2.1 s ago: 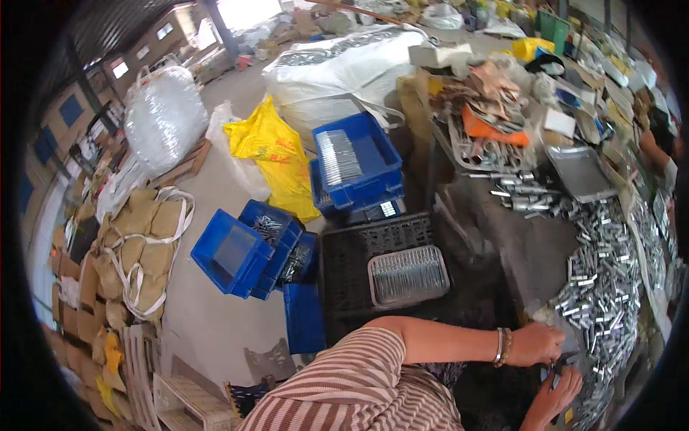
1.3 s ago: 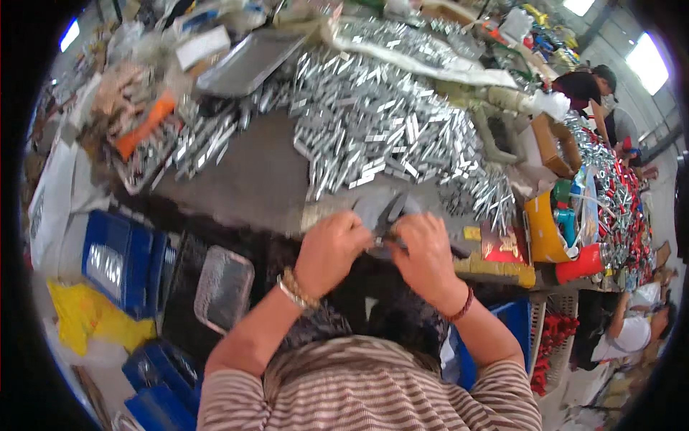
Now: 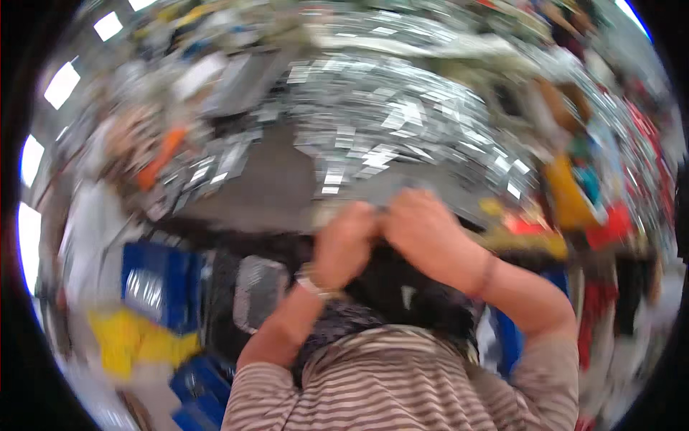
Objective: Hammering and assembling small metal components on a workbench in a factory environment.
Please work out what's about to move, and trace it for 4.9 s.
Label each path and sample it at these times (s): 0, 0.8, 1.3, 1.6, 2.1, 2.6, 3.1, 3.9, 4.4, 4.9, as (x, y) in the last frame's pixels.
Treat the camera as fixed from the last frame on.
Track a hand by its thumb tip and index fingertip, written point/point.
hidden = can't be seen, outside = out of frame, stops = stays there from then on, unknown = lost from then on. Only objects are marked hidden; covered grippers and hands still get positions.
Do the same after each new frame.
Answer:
dark-handled hammer: hidden (455, 188) (439, 224) (431, 235) (448, 207) (451, 214) stops
silver socket with attached rod: hidden (431, 223) (417, 233) (412, 239) (417, 232) (406, 243) (381, 252) hidden hidden hidden
left hand: (375, 229)/(383, 223) (416, 222)/(410, 218) (390, 231)/(389, 225) (393, 232)/(396, 224) (392, 233)/(396, 222) (382, 240)/(372, 215) (376, 254)/(363, 230) (267, 259)/(256, 255) (273, 256)/(257, 255) (282, 218)/(277, 217)
right hand: (405, 237)/(404, 232) (471, 205)/(471, 187) (457, 251)/(456, 228) (459, 259)/(454, 240) (455, 230)/(454, 218) (415, 283)/(421, 273) (413, 284)/(413, 268) (440, 243)/(436, 234) (444, 247)/(440, 238) (433, 244)/(430, 238)

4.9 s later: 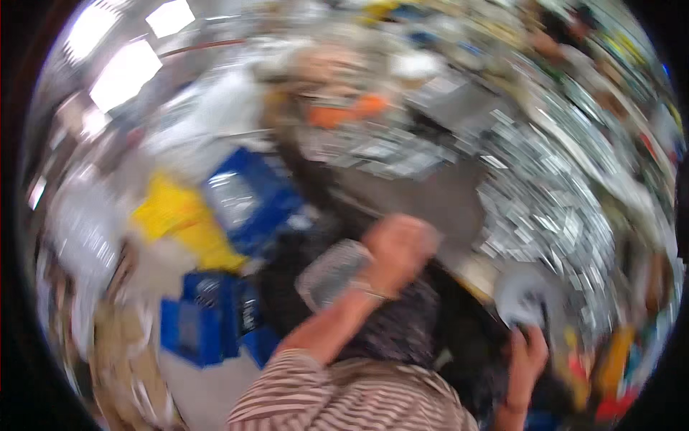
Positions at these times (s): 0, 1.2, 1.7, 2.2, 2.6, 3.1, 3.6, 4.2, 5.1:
short silver metal socket: hidden hidden hidden hidden (477, 244) (501, 293) (469, 222) stops
left hand: (422, 239)/(419, 235) (494, 224)/(493, 209) (485, 226)/(483, 216) (489, 245)/(491, 225) (478, 251)/(476, 234) (499, 296)/(505, 289) (470, 226)/(472, 209) (479, 237)/(482, 217) (469, 230)/(467, 204)
right hand: (515, 333)/(515, 327) (518, 331)/(522, 322) (480, 357)/(482, 346) (469, 357)/(468, 347) (511, 364)/(517, 355) (569, 297)/(569, 291) (536, 271)/(544, 261) (515, 234)/(522, 226) (527, 202)/(534, 189)

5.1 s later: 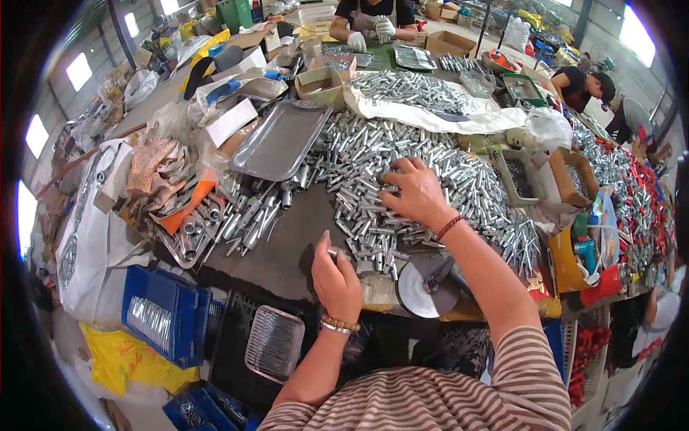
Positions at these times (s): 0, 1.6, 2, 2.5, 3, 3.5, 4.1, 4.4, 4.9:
short silver metal socket: (333, 253) (313, 252) (315, 250) (315, 250) (318, 253) (318, 251) (317, 252) (318, 247) hidden
left hand: (340, 256)/(325, 235) (317, 253)/(302, 232) (320, 250)/(306, 229) (321, 251)/(306, 231) (324, 252)/(311, 233) (326, 253)/(313, 233) (324, 251)/(311, 230) (325, 250)/(312, 229) (318, 247)/(306, 225)
right hand: (382, 196)/(385, 179) (360, 233)/(354, 220) (529, 231)/(530, 224) (514, 237)/(520, 226) (497, 252)/(506, 230) (499, 256)/(498, 245) (387, 240)/(385, 230) (400, 240)/(395, 228) (503, 211)/(503, 210)

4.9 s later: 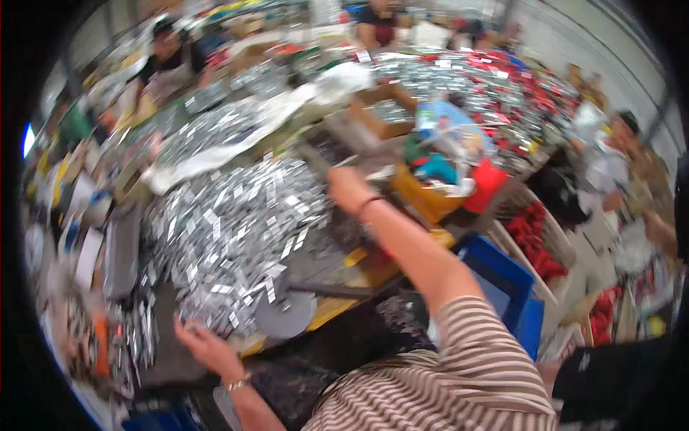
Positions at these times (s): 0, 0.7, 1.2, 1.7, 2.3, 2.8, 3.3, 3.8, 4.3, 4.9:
handful of silver metal sockets: hidden hidden hidden (308, 182) (244, 255) (188, 328) hidden hidden hidden hidden
left hand: (193, 327)/(175, 315) (175, 323)/(157, 315) (175, 320)/(158, 312) (177, 318)/(160, 308) (190, 336)/(171, 327) (186, 331)/(172, 320) (188, 330)/(172, 317) (188, 332)/(171, 320) (187, 327)/(171, 315) (179, 324)/(163, 314)
right hand: (330, 188)/(331, 187) (308, 196)/(306, 188) (304, 207)/(303, 201) (313, 201)/(312, 195) (246, 265)/(239, 252) (196, 321)/(196, 315) (314, 222)/(309, 216) (335, 211)/(327, 200) (336, 219)/(321, 205) (321, 224)/(309, 208)

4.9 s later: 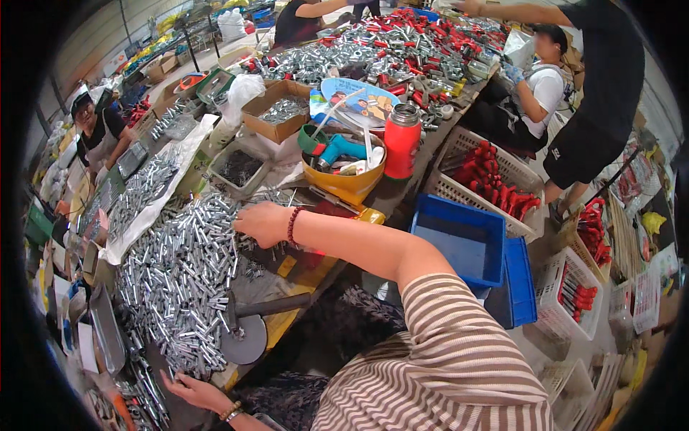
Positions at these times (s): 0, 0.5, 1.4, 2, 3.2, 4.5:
left hand: (174, 375)/(159, 370) (177, 376)/(161, 370) (183, 376)/(165, 375) (184, 378)/(165, 373) (186, 382)/(167, 382) (182, 389)/(165, 388)
right hand: (260, 241)/(243, 229) (258, 239)/(251, 237) (185, 356)/(181, 353) (237, 248)/(229, 248) (205, 290)/(203, 281) (283, 224)/(283, 217)

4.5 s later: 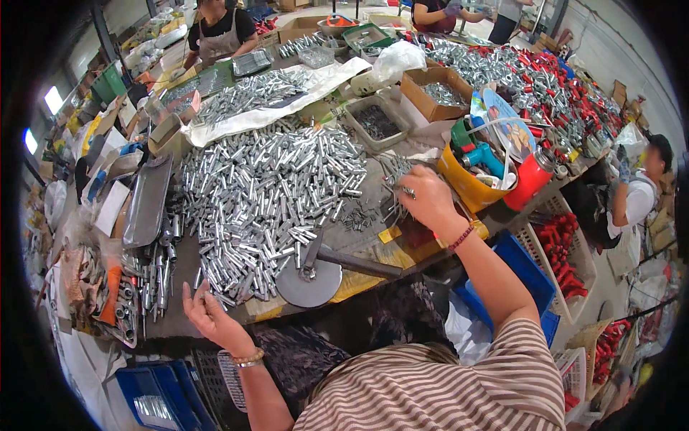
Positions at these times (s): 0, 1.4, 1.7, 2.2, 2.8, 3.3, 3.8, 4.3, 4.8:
short silver metal socket: hidden (295, 288) (292, 290) (302, 291) (303, 295) (308, 292) stops
thin silver metal rod: (401, 190) (318, 262) (320, 271) (325, 285) (320, 288) (323, 286) (332, 285) stops
left hand: (204, 295)/(184, 284) (294, 292)/(285, 274) (294, 296)/(289, 284) (302, 297)/(298, 290) stops
right hand: (400, 194)/(402, 187) (334, 272)/(334, 262) (323, 278)/(325, 270) (343, 283)/(342, 277) (345, 282)/(340, 281) (339, 282)/(337, 279) (357, 254)/(358, 249) (372, 227)/(373, 220) (385, 226)/(385, 219)

